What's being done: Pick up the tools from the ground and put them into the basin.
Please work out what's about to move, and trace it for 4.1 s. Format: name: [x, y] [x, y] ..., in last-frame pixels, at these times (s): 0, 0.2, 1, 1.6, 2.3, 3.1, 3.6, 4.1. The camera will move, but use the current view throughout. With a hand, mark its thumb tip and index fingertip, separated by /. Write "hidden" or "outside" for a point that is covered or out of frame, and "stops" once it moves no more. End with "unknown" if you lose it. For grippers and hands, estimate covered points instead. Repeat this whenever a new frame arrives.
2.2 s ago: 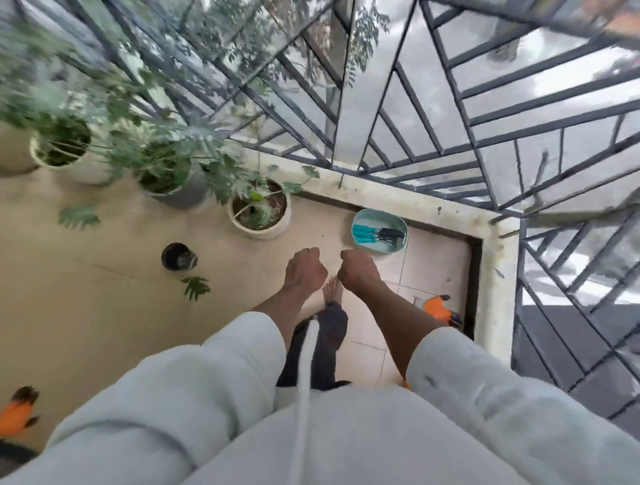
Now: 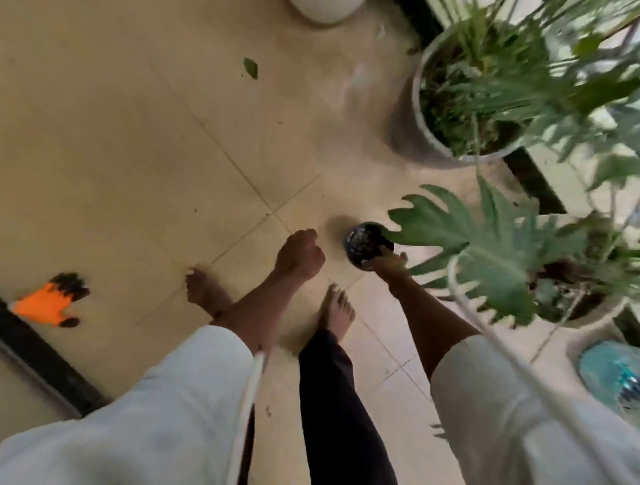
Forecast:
small black plastic pot: hidden [359, 239] [239, 176] [235, 196] [232, 202] stops
orange and black gardening glove: [48, 302] [48, 302] [48, 302] [48, 302] [48, 302] [62, 309] [304, 467] outside

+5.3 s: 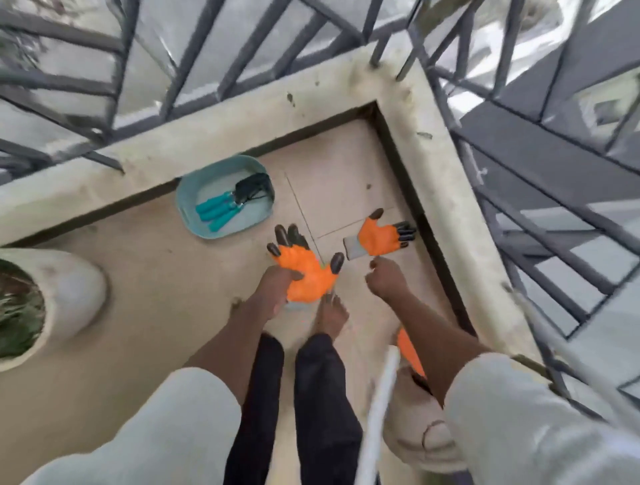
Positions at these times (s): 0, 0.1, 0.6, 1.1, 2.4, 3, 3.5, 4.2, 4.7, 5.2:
orange and black gardening glove: [305, 270] [311, 264] [305, 259] [288, 237] [182, 230] [177, 195] hidden hidden hidden hidden
orange and black gardening glove: [379, 237] [379, 237] [379, 237] [305, 239] [243, 239] [233, 197] stops
left hand: [325, 258]/[301, 249] [338, 238]/[303, 227] [308, 260]/[306, 258] [291, 229]/[303, 236] [197, 261]/[205, 247] [165, 261]/[151, 244] outside outside outside outside
right hand: [370, 277]/[375, 273] [370, 260]/[374, 254] [372, 243]/[374, 242] [305, 249]/[300, 250] [218, 220]/[219, 209] [228, 251]/[239, 226] outside/[114, 479] outside outside outside

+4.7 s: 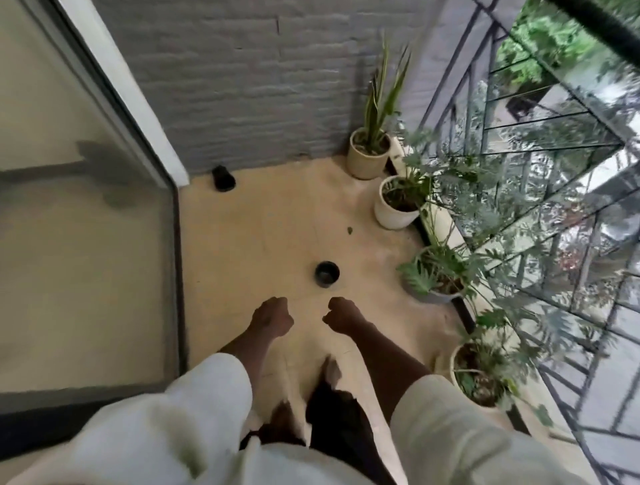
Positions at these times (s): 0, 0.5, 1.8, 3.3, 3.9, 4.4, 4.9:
small black plastic pot: [327, 273] [327, 273] [253, 180] [279, 146] [367, 308] [471, 470] outside
small black plastic pot: [223, 179] [223, 179] [223, 179] [239, 135] [350, 257] [455, 395] [570, 458]
left hand: [284, 317]/[284, 310] [311, 255]/[309, 251] [225, 188]/[223, 188] [224, 135]/[224, 136] [332, 242]/[340, 243] [441, 370]/[444, 374] [559, 433]/[549, 430]
right hand: [327, 316]/[331, 311] [345, 264]/[346, 260] [260, 177]/[256, 180] [278, 152]/[287, 150] [355, 328]/[362, 326] outside outside

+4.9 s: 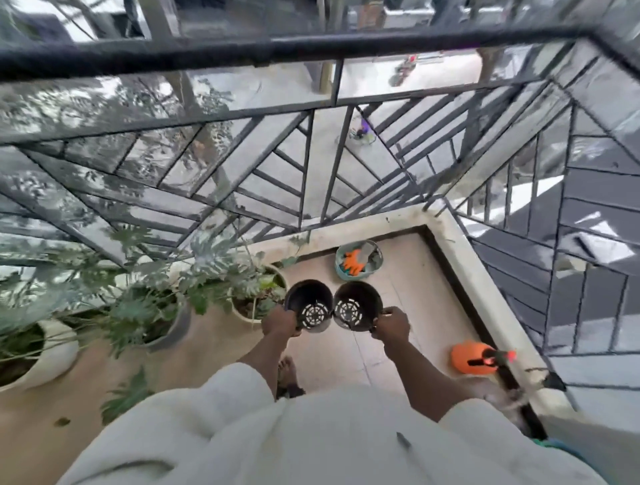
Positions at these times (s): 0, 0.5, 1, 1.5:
small black plastic pot: [357, 305] [353, 267] [329, 270] [320, 265]
small black plastic pot: [309, 305] [318, 277] [306, 283] [298, 276]
left hand: [291, 314]/[290, 314] [313, 294]/[312, 292] [305, 298]/[305, 296] [299, 291]/[300, 288]
right hand: [373, 332]/[374, 320] [369, 276]/[369, 278] [339, 284]/[342, 281] [334, 275]/[330, 274]

